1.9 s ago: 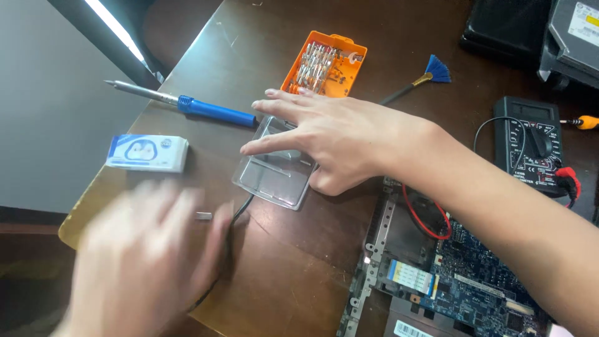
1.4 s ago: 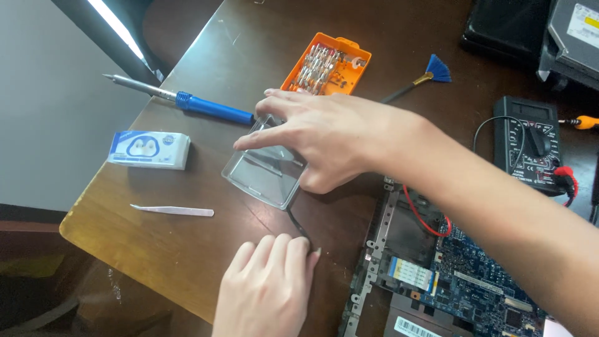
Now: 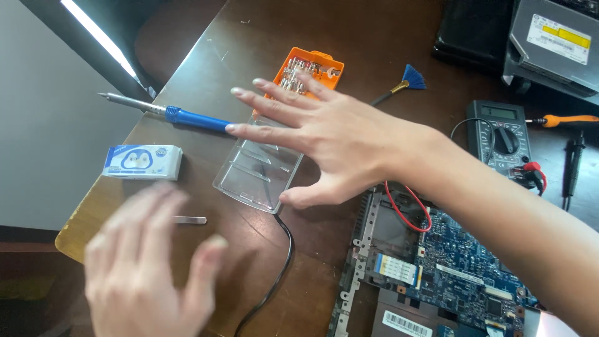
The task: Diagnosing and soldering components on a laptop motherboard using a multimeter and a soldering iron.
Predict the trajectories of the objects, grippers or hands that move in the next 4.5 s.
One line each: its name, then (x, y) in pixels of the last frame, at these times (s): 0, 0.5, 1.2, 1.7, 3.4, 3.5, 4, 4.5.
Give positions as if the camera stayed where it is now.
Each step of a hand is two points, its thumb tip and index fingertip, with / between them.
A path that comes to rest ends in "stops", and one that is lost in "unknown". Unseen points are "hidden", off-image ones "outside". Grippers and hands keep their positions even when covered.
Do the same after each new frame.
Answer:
blue and white penguin tissue pack: (142, 162) (142, 162) (142, 162) (134, 169) (243, 148) stops
left hand: (218, 237)/(180, 200) (196, 205)/(158, 170) (129, 197)/(131, 150) (119, 187)/(126, 151) outside outside outside (474, 251)/(446, 262)
right hand: (294, 196)/(235, 129) (381, 230)/(352, 116) outside outside outside outside outside outside

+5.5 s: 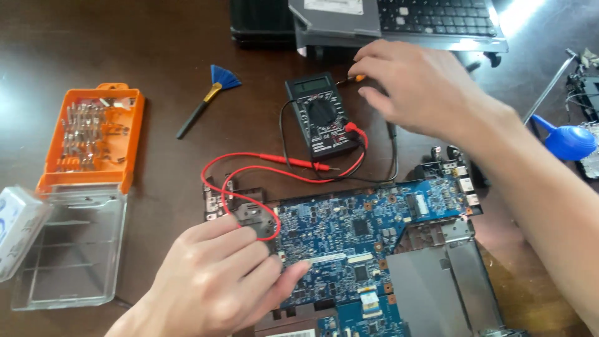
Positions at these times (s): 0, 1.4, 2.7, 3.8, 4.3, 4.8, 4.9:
red multimeter probe: (301, 163) (298, 160) (288, 88) (248, 296) (278, 265) (306, 275) (304, 272)
black multimeter probe: (391, 124) (316, 142) (336, 89) (482, 208) (407, 223) (412, 242) (411, 243)
left hand: (299, 253)/(265, 279) (298, 244)/(258, 269) (271, 227)/(275, 209) (252, 336)/(262, 291) (292, 266)/(303, 251) (315, 266)/(316, 263) (323, 262)/(314, 254)
right hand: (368, 87)/(358, 71) (307, 168)/(311, 150) (290, 107)/(293, 100) (467, 123)/(472, 227) (398, 220)/(394, 218) (382, 249)/(392, 235) (386, 249)/(394, 237)

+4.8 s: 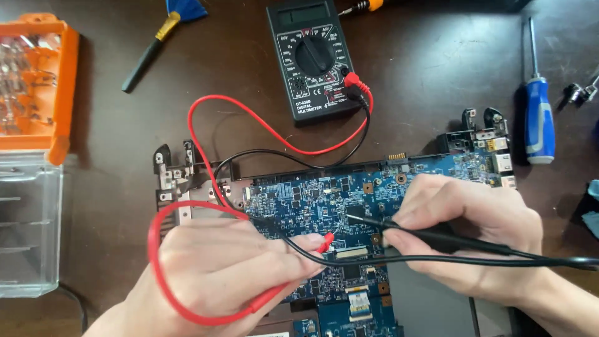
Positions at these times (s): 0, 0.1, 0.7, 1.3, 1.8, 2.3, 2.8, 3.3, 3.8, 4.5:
red multimeter probe: (292, 275) (289, 271) (286, 259) (295, 259) (290, 263) (291, 257) (289, 259) (290, 256) (290, 258) (284, 255)
left hand: (302, 271)/(302, 272) (313, 268)/(300, 260) (314, 259)/(304, 253) (312, 251)/(312, 241) (309, 255)/(313, 245) (306, 253)/(308, 245) (307, 256)/(308, 246) (306, 252)/(303, 247) (308, 256)/(306, 249) (302, 252)/(302, 245)
right hand: (394, 244)/(410, 230) (400, 243)/(412, 232) (396, 240)/(401, 229) (391, 241)/(404, 236) (389, 243)/(398, 237) (388, 243)/(396, 239) (389, 243)/(398, 239) (386, 243)/(396, 242) (387, 243)/(396, 240) (390, 239)/(396, 228)

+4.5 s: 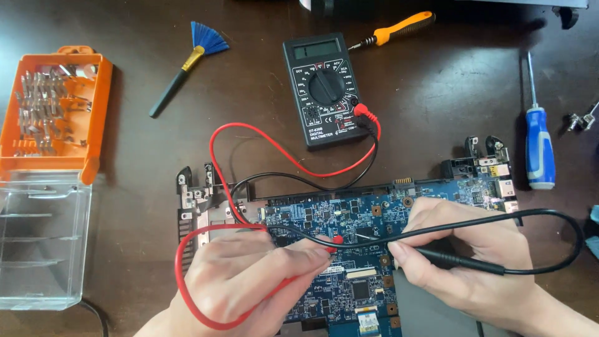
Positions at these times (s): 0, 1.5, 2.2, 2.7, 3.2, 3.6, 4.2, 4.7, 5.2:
red multimeter probe: (299, 271) (298, 266) (297, 269) (298, 272) (301, 275) (300, 277) (291, 282) (273, 265) (283, 263)
black multimeter probe: (435, 256) (432, 256) (432, 256) (431, 258) (435, 258) (435, 258) (445, 221) (445, 211) (444, 209)
left hand: (315, 269)/(316, 263) (317, 270)/(321, 256) (317, 273)/(318, 263) (319, 272)/(319, 263) (321, 273)/(322, 261) (321, 274)/(321, 264) (320, 274)/(307, 272) (312, 272)/(302, 258) (313, 278)/(311, 258)
right hand: (399, 258)/(405, 248) (394, 254)/(410, 255) (392, 252)/(406, 258) (388, 256)/(402, 260) (390, 255)/(400, 261) (389, 257)/(400, 261) (425, 238)/(433, 225) (443, 214)/(426, 203) (437, 220)/(432, 198)

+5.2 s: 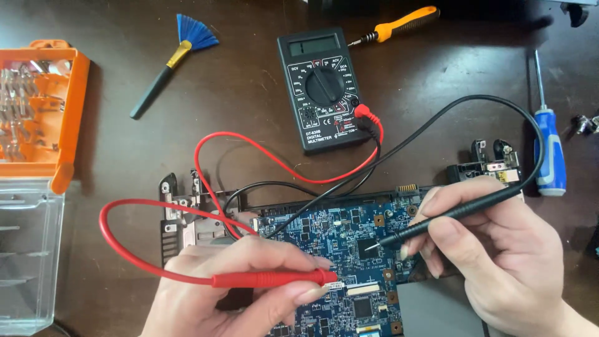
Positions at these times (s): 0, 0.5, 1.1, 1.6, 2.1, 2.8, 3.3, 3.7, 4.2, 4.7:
red multimeter probe: (276, 279) (286, 303) (293, 299) (299, 295) (309, 300) (312, 309) (309, 307) stops
black multimeter probe: (447, 216) (446, 229) (445, 230) (445, 228) (447, 229) (437, 231) (435, 230) (434, 229) (432, 228) (436, 237)
left hand: (310, 296)/(308, 274) (307, 314)/(324, 290) (296, 313)/(324, 289) (296, 311)/(327, 285) (304, 323)/(333, 288) (310, 303)/(325, 291) (309, 300)/(323, 292) (312, 305)/(328, 291) stops
right hand: (440, 228)/(435, 204) (433, 236)/(430, 218) (426, 236)/(430, 217) (423, 234)/(428, 216) (425, 234)/(432, 216) (419, 243)/(424, 224) (414, 242)/(417, 223) (418, 239)/(416, 222) (415, 240)/(413, 221) (410, 248)/(416, 226)

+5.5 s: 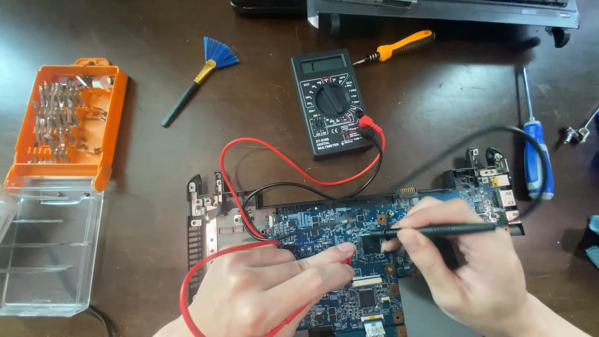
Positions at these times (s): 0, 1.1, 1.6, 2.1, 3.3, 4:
black multimeter probe: (434, 230) (436, 229) (435, 243) (437, 233) (438, 233) (434, 242)
right hand: (405, 241)/(408, 224) (409, 237)/(408, 224) (401, 250)/(408, 230) (412, 243)/(410, 229) (407, 244)/(409, 226) (407, 246)/(405, 236)

